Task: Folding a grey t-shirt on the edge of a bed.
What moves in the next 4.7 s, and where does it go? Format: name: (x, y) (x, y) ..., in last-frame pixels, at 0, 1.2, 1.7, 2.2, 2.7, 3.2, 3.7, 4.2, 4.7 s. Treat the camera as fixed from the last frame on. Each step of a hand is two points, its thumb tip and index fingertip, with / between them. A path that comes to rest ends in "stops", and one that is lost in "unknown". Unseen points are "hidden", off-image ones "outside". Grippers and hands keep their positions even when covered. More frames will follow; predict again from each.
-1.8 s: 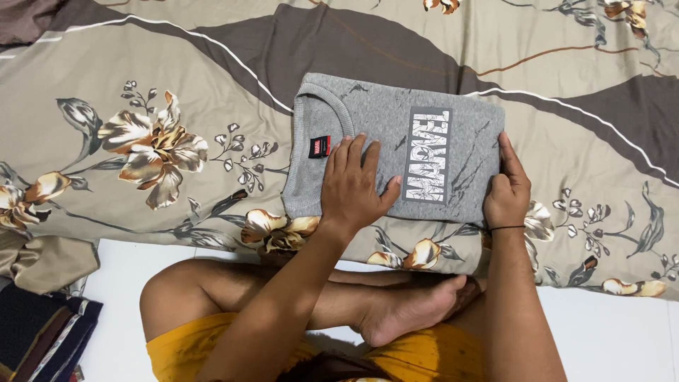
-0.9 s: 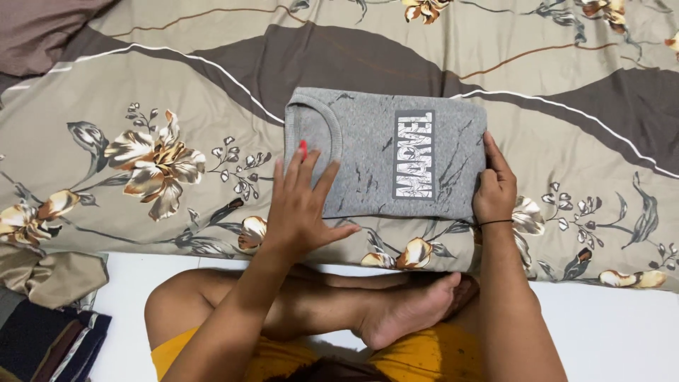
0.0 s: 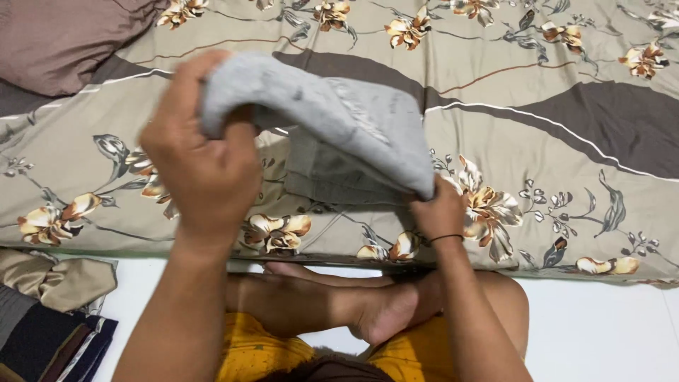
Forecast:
grey Marvel long-sleeved shirt: (337, 129) (614, 328) (636, 347) (339, 317) (338, 129) (336, 138) (349, 133) (352, 182) (354, 186)
left hand: (225, 98)/(228, 56) (447, 277)/(472, 293) (453, 281)/(472, 295) (369, 241)/(391, 249) (244, 120)/(216, 92) (305, 189)/(286, 148) (283, 173)/(294, 139) (293, 228)/(289, 190) (297, 226)/(292, 200)

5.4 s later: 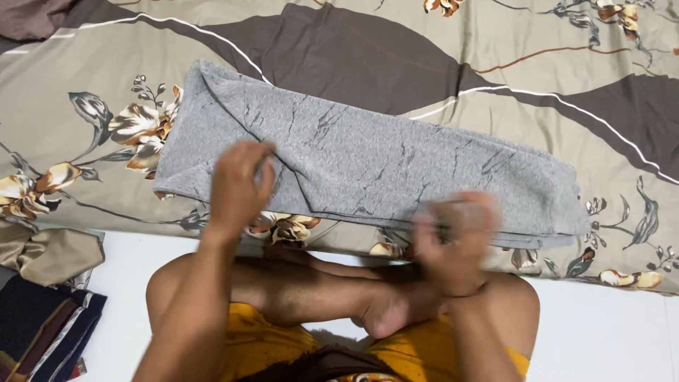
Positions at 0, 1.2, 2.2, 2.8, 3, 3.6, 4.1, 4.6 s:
grey Marvel long-sleeved shirt: (363, 168) (357, 171) (359, 163) (347, 168) (329, 161) (345, 175) (353, 178) (356, 175)
left hand: (275, 168)/(278, 152) (284, 140)/(264, 113) (281, 139)/(261, 115) (265, 151)/(231, 116) (286, 193)/(266, 160) (220, 255)/(201, 214) (248, 277)/(218, 300) (244, 315)/(238, 312)
right hand: (420, 217)/(439, 208) (513, 194)/(568, 174) (417, 215)/(458, 186) (437, 226)/(432, 190) (327, 280)/(322, 233) (505, 223)/(504, 199) (539, 231)/(542, 214) (541, 232)/(544, 214)

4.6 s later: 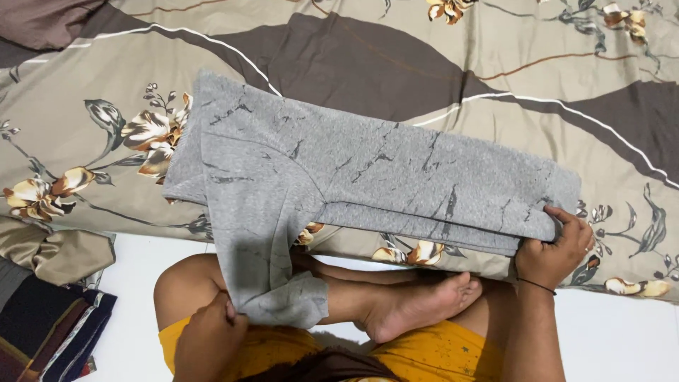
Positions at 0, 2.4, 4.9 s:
grey Marvel long-sleeved shirt: (355, 178) (377, 136) (382, 182)
right hand: (542, 236)/(545, 218) (543, 173)/(591, 139) (550, 286)/(578, 278)

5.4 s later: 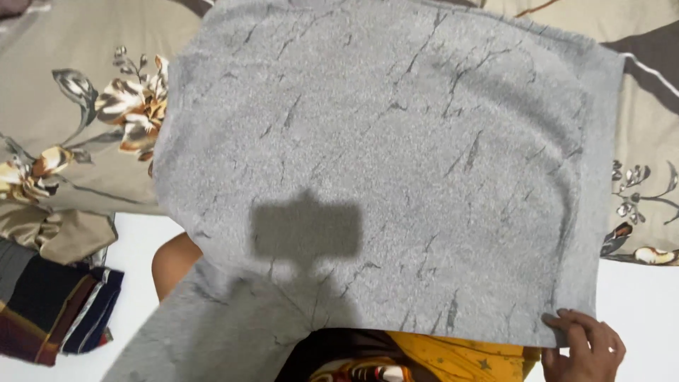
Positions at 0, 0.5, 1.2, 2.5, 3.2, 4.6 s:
grey Marvel long-sleeved shirt: (377, 170) (385, 169) (382, 173) (377, 156) (375, 166) (375, 166)
right hand: (551, 341)/(552, 322) (539, 343)/(539, 323) (537, 339)/(542, 324) (583, 67)/(616, 57) (520, 70)/(554, 46) (525, 171)/(554, 139)

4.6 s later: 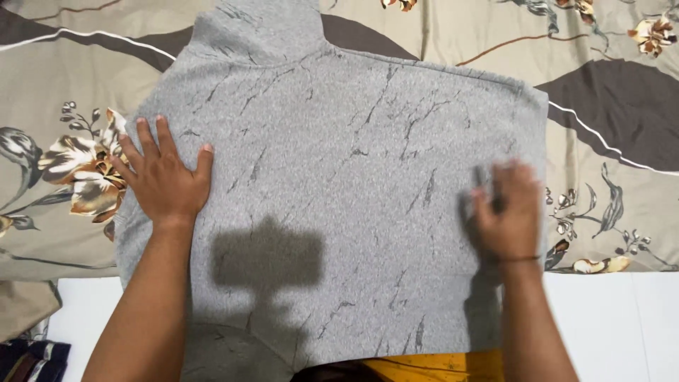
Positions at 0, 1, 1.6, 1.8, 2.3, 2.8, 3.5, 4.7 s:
left hand: (207, 146)/(156, 118) (212, 150)/(162, 122) (210, 146)/(161, 119) (210, 148)/(162, 120) (213, 154)/(163, 125) (219, 159)/(171, 130) (218, 164)/(172, 137) (343, 108)/(317, 67)
right hand: (475, 193)/(494, 162) (525, 157)/(572, 149) (295, 162)/(298, 111) (343, 141)/(356, 92) (491, 132)/(527, 103) (364, 169)/(383, 127) (461, 177)/(491, 146) (519, 179)/(548, 157)

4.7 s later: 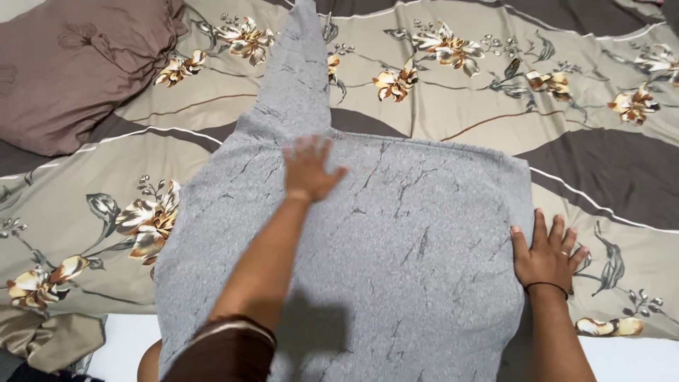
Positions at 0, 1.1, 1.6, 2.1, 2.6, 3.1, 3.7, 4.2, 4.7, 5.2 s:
left hand: (347, 168)/(326, 137) (208, 257)/(175, 227) (193, 292)/(162, 268) outside/(324, 326) (332, 274)/(324, 246) (277, 202)/(253, 174) (276, 202)/(252, 175) (277, 203)/(253, 176) (272, 203)/(249, 175) (276, 205)/(254, 179)
right hand: (513, 230)/(540, 211) (525, 223)/(554, 206) (523, 224)/(550, 205) (520, 219)/(549, 201) (520, 218)/(549, 201) (521, 214)/(547, 196) (341, 250)/(345, 209) (378, 237)/(398, 194) (454, 225)/(480, 200) (443, 203)/(460, 176)

